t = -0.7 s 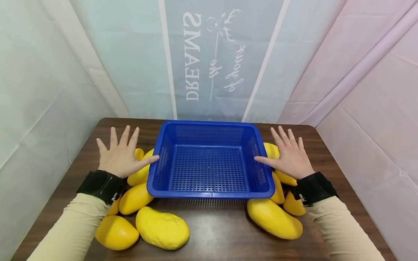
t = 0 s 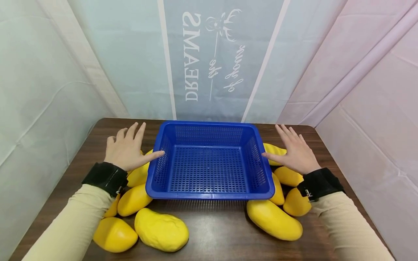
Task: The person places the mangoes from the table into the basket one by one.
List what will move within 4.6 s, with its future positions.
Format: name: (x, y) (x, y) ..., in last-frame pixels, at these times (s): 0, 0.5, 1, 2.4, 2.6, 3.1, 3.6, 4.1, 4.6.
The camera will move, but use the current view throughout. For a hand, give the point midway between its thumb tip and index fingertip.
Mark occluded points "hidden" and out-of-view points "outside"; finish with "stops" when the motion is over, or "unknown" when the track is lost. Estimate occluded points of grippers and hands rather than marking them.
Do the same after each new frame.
long light yellow mango: (275, 153) (275, 153) (275, 153) (270, 153) (270, 153) (270, 152) (271, 150) (274, 147) (276, 141)
left hand: (154, 138) (164, 140) (166, 145) (163, 149) stops
right hand: (275, 140) (277, 142) (274, 148) (269, 152) (270, 152) (272, 152) (273, 150) (277, 148) (281, 141)

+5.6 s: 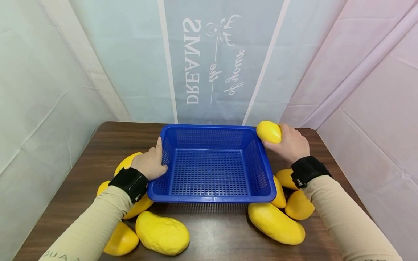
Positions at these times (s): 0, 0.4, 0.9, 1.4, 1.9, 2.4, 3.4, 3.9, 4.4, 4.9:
long light yellow mango: (272, 133) (264, 131) (255, 131) (241, 133) (228, 136) (222, 144) (218, 147) (214, 145) (212, 144) (209, 144)
right hand: (276, 134) (269, 131) (259, 131) (244, 133) (230, 137) (223, 144) (220, 147) (216, 146) (213, 144) (211, 144)

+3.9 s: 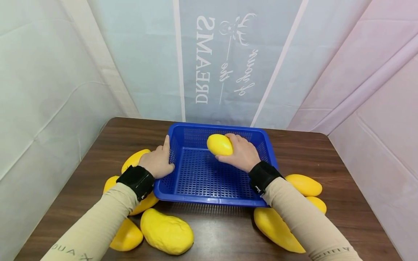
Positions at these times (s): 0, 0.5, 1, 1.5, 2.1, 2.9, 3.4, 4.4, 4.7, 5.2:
long light yellow mango: (222, 146) (219, 145) (217, 145) (207, 142) (198, 145) (196, 150) (196, 150) (200, 154) (204, 155) (204, 155)
right hand: (224, 147) (221, 145) (219, 145) (208, 143) (199, 145) (196, 150) (196, 150) (197, 147) (198, 144) (200, 139)

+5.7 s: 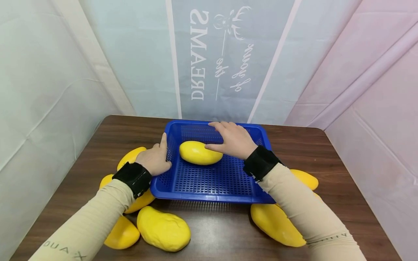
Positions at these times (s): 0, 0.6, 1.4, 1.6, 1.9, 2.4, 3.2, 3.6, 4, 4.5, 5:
small oval orange-yellow mango: (303, 180) (303, 180) (303, 180) (303, 180) (303, 180) (296, 177) (294, 178) (294, 178) (294, 174) (294, 169) (293, 160)
right hand: (210, 137) (237, 141) (285, 153) (291, 161) (293, 171) (294, 178) (293, 180) (293, 179) (295, 177) (296, 171) (295, 161)

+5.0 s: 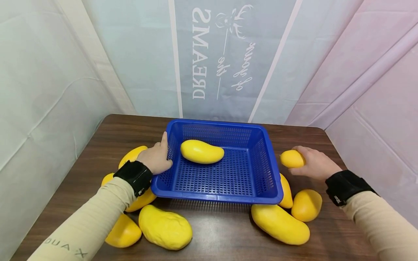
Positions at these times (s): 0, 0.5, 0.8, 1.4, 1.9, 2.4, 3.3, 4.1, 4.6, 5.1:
small oval orange-yellow mango: (295, 159) (288, 151) (279, 148) (260, 152) (244, 159) (229, 163) stops
right hand: (296, 162) (290, 154) (280, 152) (262, 156) (245, 161) (231, 165) stops

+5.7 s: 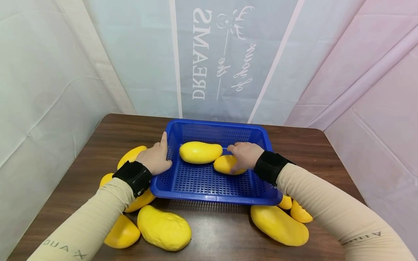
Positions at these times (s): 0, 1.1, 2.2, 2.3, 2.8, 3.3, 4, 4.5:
right hand: (232, 163) (256, 159) (284, 168) (283, 171) (282, 180) (278, 181) (275, 186) (275, 179)

